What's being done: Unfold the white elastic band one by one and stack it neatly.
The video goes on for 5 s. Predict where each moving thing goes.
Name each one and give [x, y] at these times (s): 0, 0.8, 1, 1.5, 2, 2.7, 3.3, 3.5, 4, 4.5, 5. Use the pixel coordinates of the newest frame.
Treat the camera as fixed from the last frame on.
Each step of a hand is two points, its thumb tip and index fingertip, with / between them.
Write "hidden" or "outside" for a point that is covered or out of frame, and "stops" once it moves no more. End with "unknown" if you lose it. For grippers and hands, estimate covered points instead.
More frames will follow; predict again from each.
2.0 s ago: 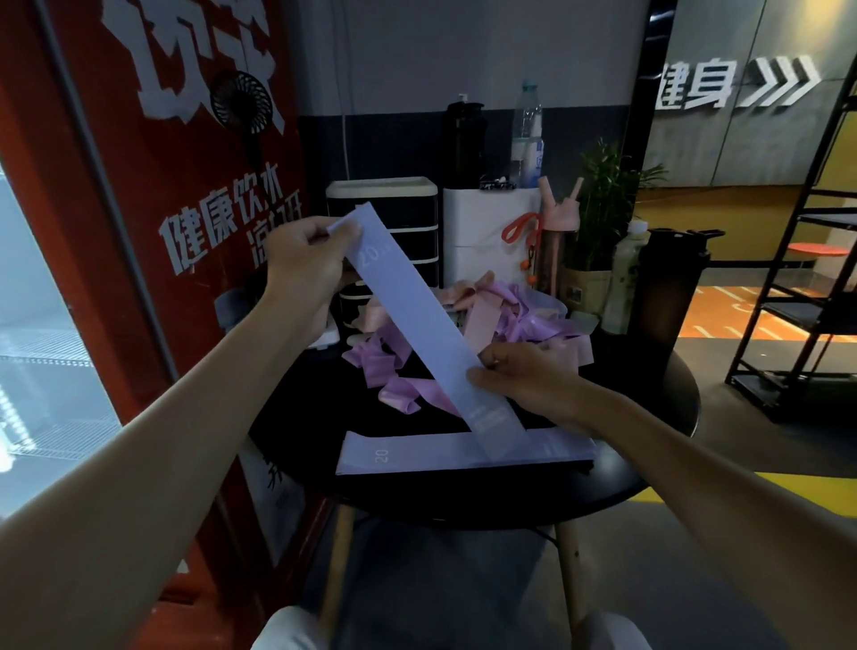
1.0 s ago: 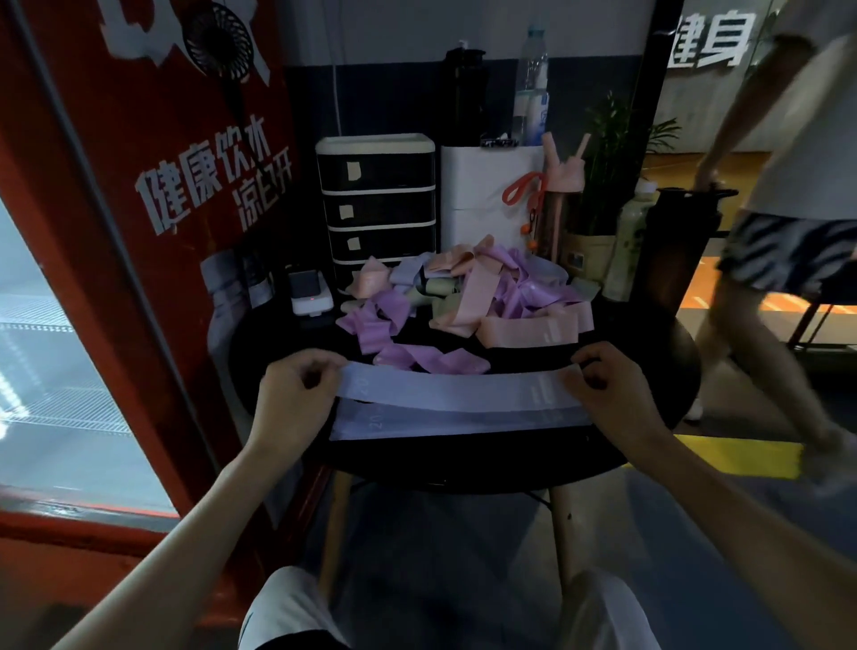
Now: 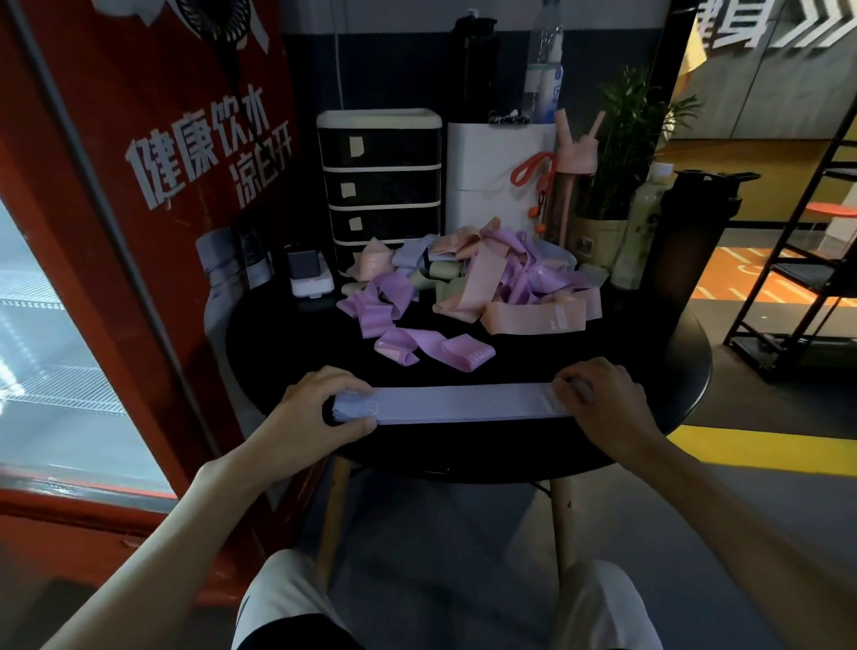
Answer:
pale lavender-white elastic band: [414, 251] [414, 251] [414, 251] [405, 253] [407, 231] [378, 223] [384, 238] [390, 268] [421, 235] [471, 288] [460, 365]
left hand: [375, 424]/[375, 394] [358, 341]/[360, 337] [360, 337]/[350, 328] [359, 333]/[354, 323] [350, 312]/[355, 308] [372, 162]/[387, 147] [358, 109]/[383, 120] [369, 89]/[390, 112] [435, 233]/[425, 209] [415, 339]/[416, 314] [354, 358]/[346, 340]
right hand: [560, 381]/[555, 382] [505, 327]/[503, 325] [450, 279]/[448, 281] [407, 265]/[413, 268] [432, 239]/[425, 238] [402, 154]/[376, 126] [412, 159]/[427, 119] [407, 164]/[410, 172] [435, 122]/[427, 130] [549, 216]/[569, 185] [581, 327]/[576, 323]

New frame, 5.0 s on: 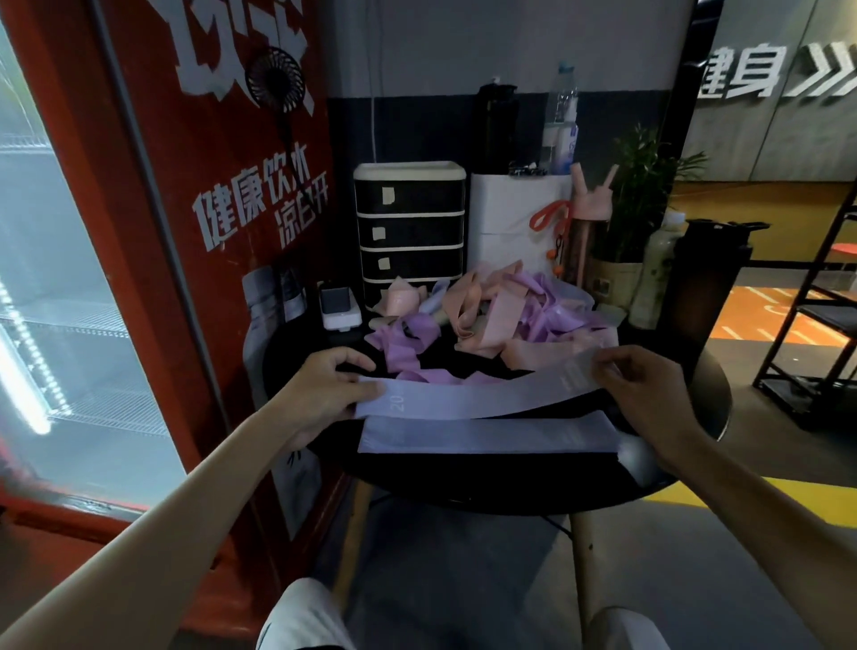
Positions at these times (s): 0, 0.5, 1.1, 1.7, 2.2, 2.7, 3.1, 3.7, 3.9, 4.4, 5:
pale lavender-white elastic band: [482, 399] [483, 431] [486, 434] [500, 434] [488, 440] stops
pale lavender-white elastic band: [433, 299] [433, 299] [433, 299] [433, 299] [433, 299] [430, 300] [431, 299] [431, 266] [438, 254] [483, 263] [463, 276]
left hand: [384, 390]/[376, 373] [388, 414]/[377, 396] [424, 422]/[410, 401] [453, 452]/[459, 424] [412, 361]/[408, 351] [397, 369]/[390, 352] [397, 369]/[390, 354] [396, 303]/[386, 275] [430, 275]/[408, 228] [438, 240]/[440, 227] [438, 183]/[458, 192]
right hand: [598, 366]/[593, 362] [592, 412]/[587, 411] [574, 428]/[574, 407] [550, 436]/[551, 415] [528, 357]/[521, 352] [435, 283]/[430, 287] [440, 285]/[440, 298] [446, 231]/[430, 225] [447, 222]/[435, 213] [496, 240]/[474, 223] [482, 191]/[487, 217]

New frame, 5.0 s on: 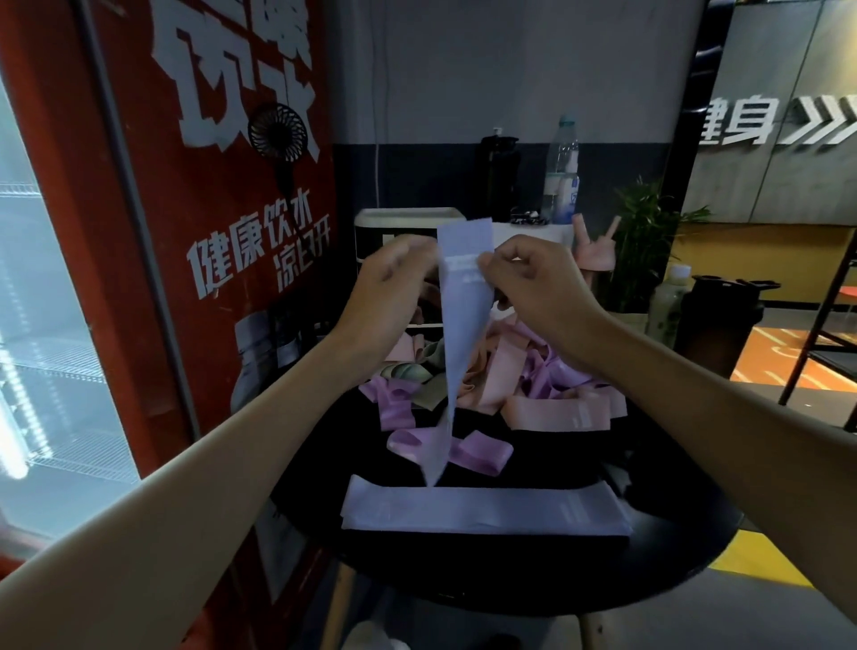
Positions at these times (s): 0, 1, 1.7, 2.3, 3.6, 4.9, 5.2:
pale lavender-white elastic band: [459, 342] [498, 402] [486, 467] [480, 498] [495, 509] [481, 509] [481, 509]
left hand: [433, 247]/[454, 256] [485, 416]/[485, 384] [388, 447]/[377, 417] [380, 467]/[365, 437] [432, 525]/[440, 491] [518, 415]/[511, 389] [516, 407]/[514, 385]
right hand: [480, 254]/[485, 280] [581, 306]/[567, 286] [617, 448]/[610, 446] [606, 484]/[601, 484] [578, 532]/[572, 499] [573, 363]/[569, 363] [584, 346]/[575, 351]

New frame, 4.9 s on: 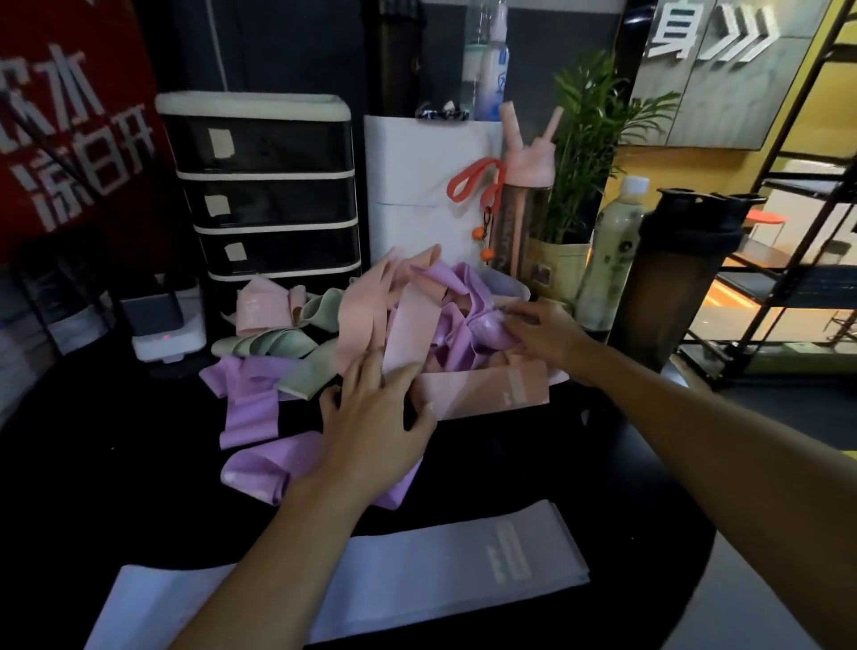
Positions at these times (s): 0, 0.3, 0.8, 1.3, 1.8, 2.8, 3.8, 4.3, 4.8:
pale lavender-white elastic band: [502, 283] [505, 275] [520, 264] [441, 311] [388, 349] [363, 447] [340, 465] [362, 551] [365, 569]
left hand: [429, 401]/[421, 360] [425, 390]/[423, 356] [441, 297]/[440, 253] [372, 306]/[378, 237] [298, 356]/[323, 299] [230, 114]/[224, 82] outside [98, 575]/[112, 584] [130, 599]/[134, 601]
right hand: [503, 315]/[498, 314] [517, 293]/[505, 299] [556, 204]/[521, 176] [460, 245]/[432, 185] [392, 229]/[350, 259] [289, 161]/[352, 222] [516, 452]/[518, 440] [532, 480]/[541, 459] [528, 496]/[535, 482]

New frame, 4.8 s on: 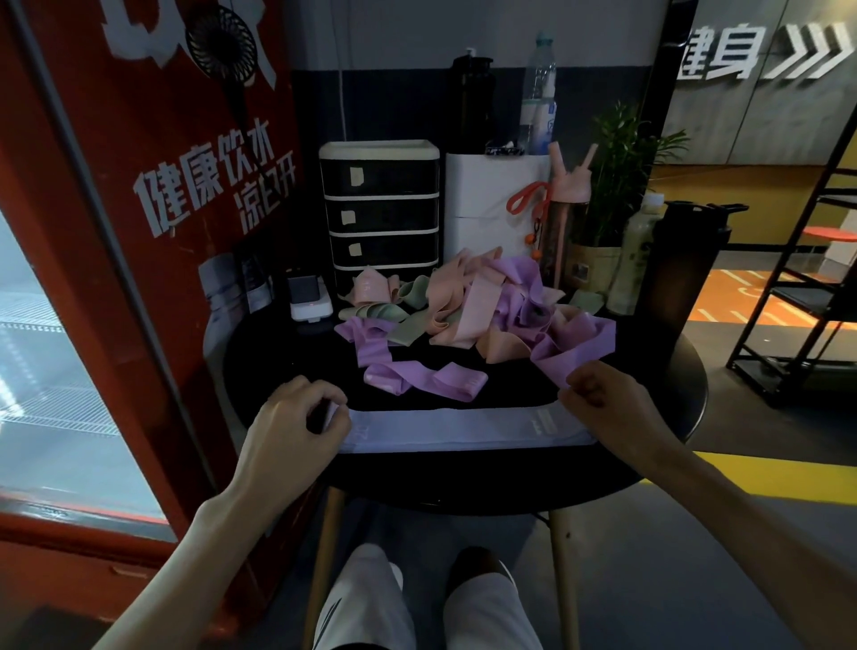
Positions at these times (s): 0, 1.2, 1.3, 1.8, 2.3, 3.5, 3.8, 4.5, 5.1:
pale lavender-white elastic band: hidden hidden hidden hidden hidden [483, 273] [482, 278] [498, 210] [487, 201]
bunch of pink elastic bands: [469, 298] [469, 298] [470, 292] [466, 313] [528, 327] stops
left hand: [342, 410]/[347, 407] [470, 334]/[457, 307] [463, 342]/[449, 311] [450, 345]/[447, 306] [450, 337]/[438, 300] [445, 344]/[436, 316] [445, 344]/[437, 317] [435, 274]/[437, 263] [469, 209]/[477, 201]
right hand: [559, 394]/[564, 386] [517, 312]/[512, 303] [488, 290]/[490, 277] [448, 295]/[445, 284] [547, 284]/[536, 277] [498, 275]/[493, 277] [486, 275]/[485, 294] [513, 146]/[514, 164] [531, 98]/[534, 101]

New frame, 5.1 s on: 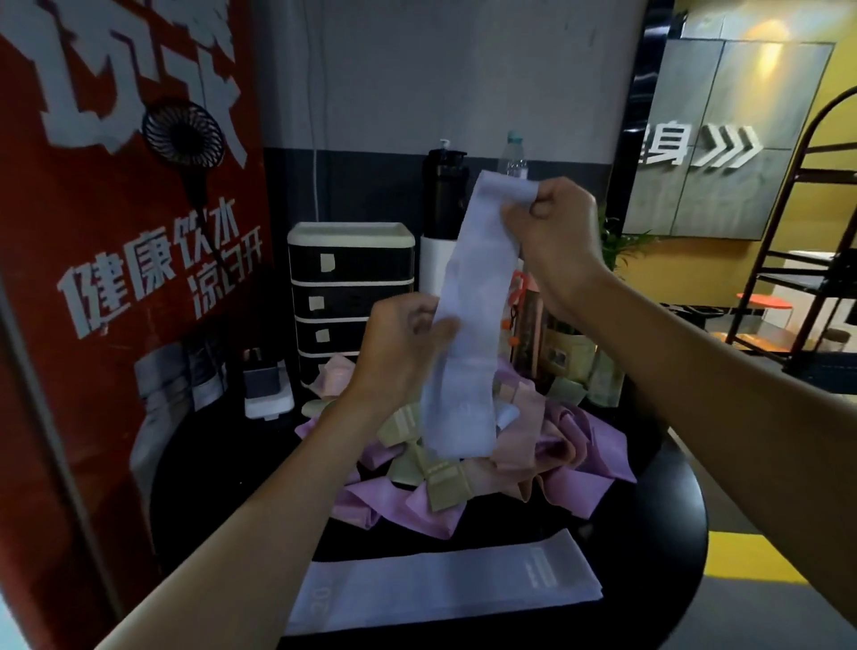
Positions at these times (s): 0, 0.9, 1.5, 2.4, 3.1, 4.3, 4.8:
pale lavender-white elastic band: [471, 315] [408, 384] [405, 385] [424, 382] [392, 418] [437, 575] [444, 577]
left hand: [451, 324]/[461, 319] [425, 304]/[420, 310] [383, 328]/[378, 343] [409, 255]/[407, 264] [260, 328]/[258, 327] [289, 580]/[307, 572] [420, 577]/[402, 583]
right hand: [516, 215]/[519, 216] [432, 355]/[440, 320] [458, 310]/[455, 335] [418, 290]/[443, 253] [501, 469]/[487, 435] [568, 540]/[558, 533] [544, 559]/[542, 553]

